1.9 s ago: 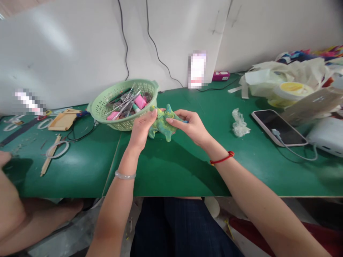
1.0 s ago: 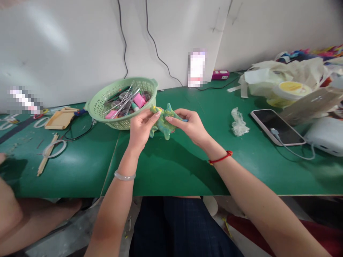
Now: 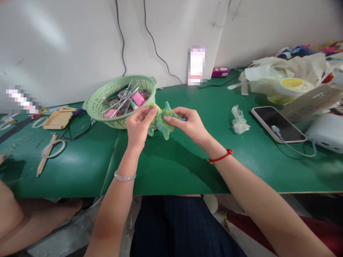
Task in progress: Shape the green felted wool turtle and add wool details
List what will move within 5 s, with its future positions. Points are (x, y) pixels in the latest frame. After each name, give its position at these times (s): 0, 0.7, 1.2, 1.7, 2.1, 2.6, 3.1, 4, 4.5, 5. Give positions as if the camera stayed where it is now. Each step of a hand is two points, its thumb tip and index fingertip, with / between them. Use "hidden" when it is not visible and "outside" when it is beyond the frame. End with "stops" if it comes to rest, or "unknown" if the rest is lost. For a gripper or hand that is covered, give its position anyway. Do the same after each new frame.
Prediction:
green felted wool turtle: (163, 121) (164, 121) (162, 121) (161, 122) (161, 123) (163, 122) (176, 117) (170, 115) (171, 125) (168, 119)
left hand: (159, 107)/(156, 110) (161, 111)/(158, 112) (156, 106)/(154, 111) (148, 104)/(149, 113) (150, 101)/(153, 113) (151, 104)/(152, 110) (162, 116)/(159, 109) (174, 131)/(164, 102) (172, 119)/(171, 126) (165, 111)/(166, 123)
right hand: (161, 119)/(166, 119) (160, 119)/(166, 120) (160, 120)/(166, 120) (159, 122)/(164, 120) (159, 122)/(164, 121) (164, 117)/(170, 114) (176, 104)/(177, 107) (172, 107)/(175, 113) (168, 110)/(173, 121) (168, 115)/(174, 119)

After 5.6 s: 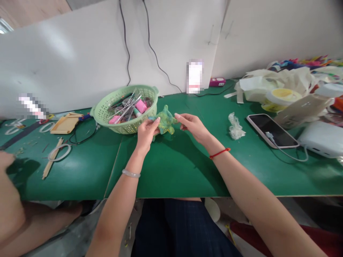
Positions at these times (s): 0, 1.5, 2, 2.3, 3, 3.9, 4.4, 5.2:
right hand: (173, 114)/(173, 121) (170, 123)/(173, 124) (169, 123)/(172, 123) (168, 124)/(172, 124) (168, 123)/(171, 124) (168, 122)/(171, 126) (167, 124)/(172, 123) (165, 124)/(170, 124)

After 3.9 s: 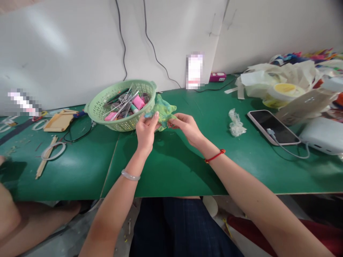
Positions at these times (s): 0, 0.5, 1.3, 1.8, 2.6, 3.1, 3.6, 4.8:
green felted wool turtle: (162, 112) (160, 112) (160, 112) (159, 111) (163, 110) (169, 113) (172, 119) (173, 119)
left hand: (159, 112)/(156, 113) (157, 110)/(154, 112) (157, 110)/(153, 113) (155, 110)/(152, 114) (167, 117)/(161, 117) (170, 117)/(168, 124) (180, 125)/(176, 128) (181, 129)/(176, 127)
right hand: (166, 119)/(169, 122) (165, 120)/(170, 120) (163, 120)/(169, 120) (168, 115)/(172, 121) (166, 116)/(171, 118) (171, 111)/(176, 114) (172, 110)/(172, 111) (180, 103)/(181, 110)

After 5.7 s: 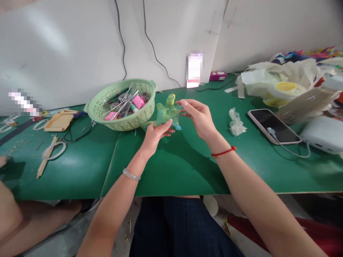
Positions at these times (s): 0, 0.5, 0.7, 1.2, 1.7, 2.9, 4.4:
left hand: (175, 120)/(171, 124) (178, 123)/(173, 123) (179, 123)/(174, 123) (180, 124)/(175, 124) (179, 123)/(174, 123) (181, 125)/(175, 125) (165, 115)/(168, 122)
right hand: (180, 100)/(176, 104) (175, 108)/(175, 108) (176, 109)/(174, 110) (177, 110)/(173, 112) (177, 105)/(176, 108) (175, 109)/(175, 109) (178, 101)/(181, 109)

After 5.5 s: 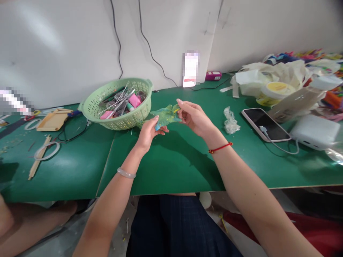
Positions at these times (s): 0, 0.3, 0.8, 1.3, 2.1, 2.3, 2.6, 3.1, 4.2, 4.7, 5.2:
right hand: (177, 97)/(183, 113) (176, 102)/(183, 114) (181, 98)/(182, 103) (181, 104)/(178, 101) (169, 110)/(177, 113) (168, 109)/(172, 115) (169, 109)/(169, 116) (168, 110)/(169, 117) (169, 109)/(171, 116) (169, 111)/(171, 115) (169, 111)/(169, 113)

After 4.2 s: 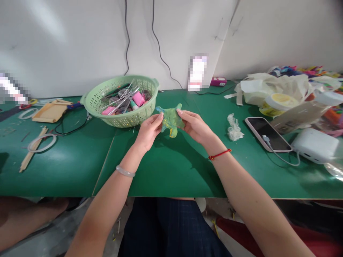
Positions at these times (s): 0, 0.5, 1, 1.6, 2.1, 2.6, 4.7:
left hand: (166, 112)/(165, 118) (167, 114)/(165, 120) (166, 113)/(164, 118) (162, 112)/(160, 115) (162, 111)/(162, 114) (163, 111)/(162, 114) (171, 116)/(170, 121)

